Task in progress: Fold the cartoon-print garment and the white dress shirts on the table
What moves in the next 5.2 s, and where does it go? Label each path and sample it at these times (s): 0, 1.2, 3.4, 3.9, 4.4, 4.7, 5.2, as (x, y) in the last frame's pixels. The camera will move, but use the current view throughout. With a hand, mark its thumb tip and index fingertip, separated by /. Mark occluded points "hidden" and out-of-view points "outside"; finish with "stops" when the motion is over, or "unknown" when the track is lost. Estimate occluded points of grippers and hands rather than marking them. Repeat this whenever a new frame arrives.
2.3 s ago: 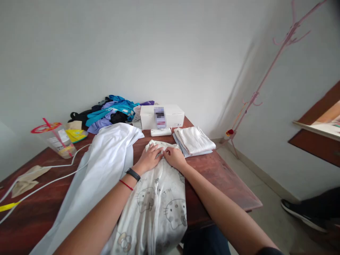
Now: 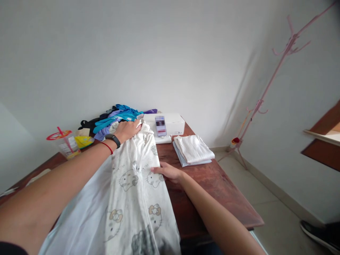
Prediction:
cream cartoon-print garment: (139, 195) (137, 205) (107, 247) (132, 195) stops
left hand: (141, 126)/(136, 124) outside/(129, 246) unknown
right hand: (150, 170)/(148, 167) (148, 178)/(149, 167) (173, 247)/outside (148, 153)/(151, 158) (151, 155)/(152, 156) (152, 155)/(155, 153) (155, 154)/(155, 153)

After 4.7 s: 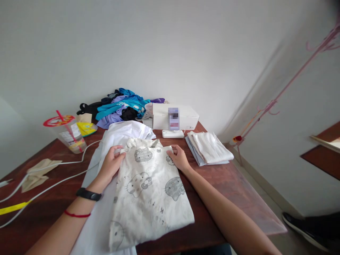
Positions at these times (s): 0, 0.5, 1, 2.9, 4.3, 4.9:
cream cartoon-print garment: (150, 195) (150, 194) (150, 194) (149, 190) (156, 254) (165, 232)
left hand: (127, 153)/(124, 148) (134, 157)/(134, 147) (144, 172)/(144, 155) (126, 179)/(125, 156) unknown
right hand: (167, 151)/(169, 148) (171, 150)/(169, 148) (161, 166)/(158, 153) (167, 162)/(168, 153) outside (203, 194)/(197, 188)

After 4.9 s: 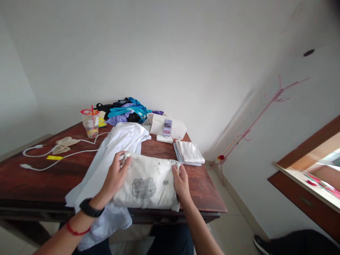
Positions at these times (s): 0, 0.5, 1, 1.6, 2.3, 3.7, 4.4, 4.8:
cream cartoon-print garment: (149, 183) (148, 184) (146, 176) (147, 188) (149, 183) (148, 189) stops
left hand: (130, 160)/(127, 156) (132, 185)/(126, 162) (124, 169)/(118, 155) (131, 179)/(127, 164) (137, 178)/(131, 162) (142, 174)/(142, 162) (151, 182)/(157, 172) (151, 174)/(154, 167)
right hand: (174, 168)/(172, 168) (167, 180)/(174, 170) (170, 175)/(175, 158) (164, 186)/(162, 179) (171, 174)/(171, 166) (165, 198)/(164, 185) (151, 181)/(155, 170) (152, 180)/(156, 169)

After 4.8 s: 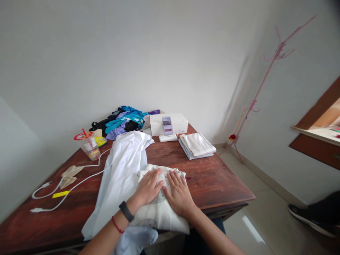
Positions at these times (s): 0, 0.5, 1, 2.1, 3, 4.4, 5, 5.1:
cream cartoon-print garment: (162, 198) (166, 200) (163, 200) (161, 201) (163, 203) (194, 195) (196, 127) (198, 119)
left hand: (162, 182)/(164, 173) (162, 179)/(162, 171) (156, 171)/(154, 173) (156, 173)/(158, 169) (158, 173)/(153, 165) (146, 173)/(150, 175) stops
right hand: (164, 187)/(167, 174) (178, 175)/(177, 170) (183, 176)/(181, 175) (159, 203)/(156, 188) (173, 224)/(159, 224) (217, 195)/(202, 182) (206, 125)/(201, 121) (209, 119)/(204, 116)

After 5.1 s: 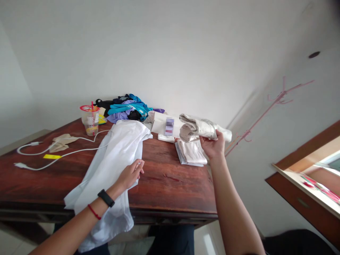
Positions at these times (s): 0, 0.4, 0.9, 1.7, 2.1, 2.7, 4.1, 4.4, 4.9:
cream cartoon-print garment: (205, 129) (196, 153) stops
white dress shirt: (110, 172) (110, 172) (110, 172) (110, 172) (110, 172) (110, 172) (115, 164) (116, 158) (132, 154)
left hand: (143, 163)/(145, 165) (144, 163)/(145, 166) (145, 164)/(146, 168) (146, 166)/(147, 169) (147, 166)/(147, 170) (149, 169)/(148, 173) (128, 141)/(125, 144) (130, 128)/(129, 128) (150, 165)/(146, 167)
right hand: (214, 132)/(210, 128) (204, 161)/(201, 159) (203, 172)/(195, 167) (207, 167)/(190, 173) (159, 191)/(154, 190) (153, 159)/(152, 158) (156, 156)/(154, 159) (156, 155)/(155, 159) (163, 149)/(157, 147)

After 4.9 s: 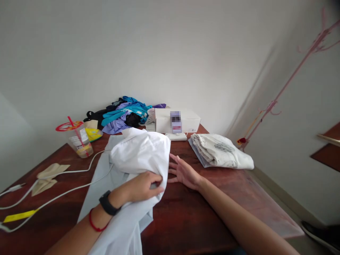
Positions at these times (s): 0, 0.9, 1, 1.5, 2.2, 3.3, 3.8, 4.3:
white dress shirt: (135, 174) (140, 177) (140, 177) (140, 176) (140, 178) (163, 182) (163, 188) (163, 191)
left hand: (163, 187)/(158, 190) (166, 190)/(162, 195) (166, 190)/(162, 195) (167, 189)/(162, 194) (168, 201)/(169, 188) (148, 157)/(142, 150) (159, 169)/(160, 154) (163, 178)/(167, 168)
right hand: (176, 157)/(167, 154) (169, 169)/(166, 167) (169, 169)/(166, 168) (169, 168)/(167, 169) (162, 174)/(163, 172) (189, 151)/(193, 147) (172, 167)/(174, 157) (168, 174)/(170, 159)

